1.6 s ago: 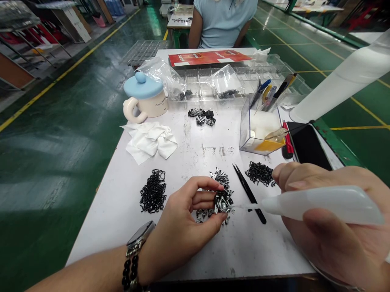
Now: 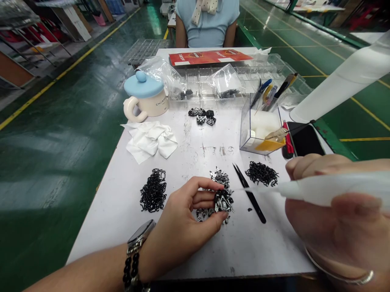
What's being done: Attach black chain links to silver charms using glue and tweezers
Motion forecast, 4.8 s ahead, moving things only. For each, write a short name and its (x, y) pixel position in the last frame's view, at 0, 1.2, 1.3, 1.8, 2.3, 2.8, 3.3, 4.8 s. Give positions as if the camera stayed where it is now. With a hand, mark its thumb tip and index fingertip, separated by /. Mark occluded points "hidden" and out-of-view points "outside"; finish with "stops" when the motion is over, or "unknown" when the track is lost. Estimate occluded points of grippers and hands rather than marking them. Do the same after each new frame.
black and silver charm: (223, 201) (207, 180) (207, 178) (217, 195) (225, 206) (223, 205) (224, 207) (228, 213)
translucent glue bottle: (338, 189) (221, 149) stops
small black chain link: hidden hidden hidden (241, 188) (229, 185) (229, 184) (228, 189) hidden
left hand: (226, 215)/(223, 191) (211, 185)/(204, 170) (211, 185)/(203, 170) (221, 207)/(213, 186) (226, 224)/(221, 196) (225, 222)/(220, 194) (225, 225)/(220, 197) (225, 233)/(231, 210)
right hand: (344, 192)/(335, 183) (228, 216)/(237, 222) (228, 217)/(237, 223) (250, 190)/(243, 192) (236, 187)/(237, 193) (233, 187)/(231, 184) (237, 190)/(229, 188) (229, 187)/(229, 183)

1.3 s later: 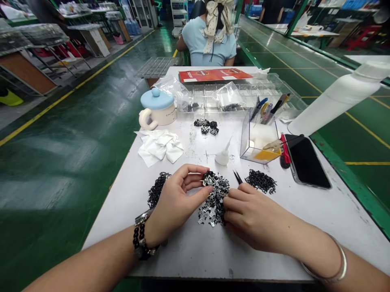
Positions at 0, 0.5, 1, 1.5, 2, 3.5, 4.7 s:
black and silver charm: (210, 182) (218, 196) (224, 205) (223, 203) (224, 205) (227, 212) (222, 201)
small black chain link: hidden (239, 191) (229, 189) (229, 187) (228, 191) hidden (227, 194)
left hand: (213, 187)/(207, 174) (221, 206)/(215, 188) (226, 221)/(221, 196) (224, 219)/(221, 193) (225, 220)/(221, 197) (224, 229)/(229, 208) (224, 214)/(220, 194)
right hand: (228, 220)/(236, 226) (247, 193)/(241, 194) (236, 190)/(236, 195) (233, 190)/(230, 187) (236, 192)/(229, 190) (229, 190)/(229, 187) (228, 195)/(230, 198)

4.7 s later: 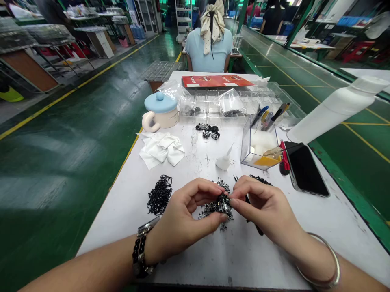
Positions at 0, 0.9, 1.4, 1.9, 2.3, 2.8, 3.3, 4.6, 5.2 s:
black and silver charm: (224, 205) (225, 206) (225, 205) (227, 208) (230, 213) (229, 212) (228, 211) (226, 203) (224, 203)
left hand: (226, 219)/(222, 198) (224, 218)/(222, 198) (225, 216)/(223, 198) (227, 219)/(225, 201) (234, 231)/(226, 205) unknown
right hand: (229, 200)/(231, 203) (236, 204)/(236, 207) (238, 205)/(238, 210) (240, 207)/(237, 211) (237, 216)/(236, 217) unknown

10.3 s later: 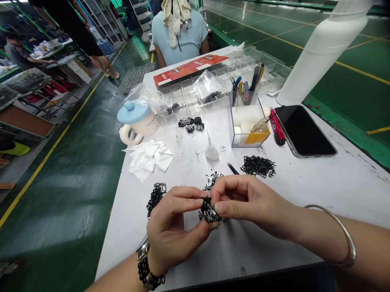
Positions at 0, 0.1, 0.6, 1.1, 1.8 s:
black and silver charm: (210, 211) (209, 213) (209, 213) (210, 206) (207, 201)
left hand: (213, 221)/(205, 206) (213, 222)/(206, 209) (212, 223)/(206, 209) (210, 216)/(204, 202) (209, 213)/(203, 198)
right hand: (212, 210)/(216, 210) (213, 213)/(216, 212) (214, 212)/(217, 212) (213, 203)/(216, 204) (222, 200)/(221, 212)

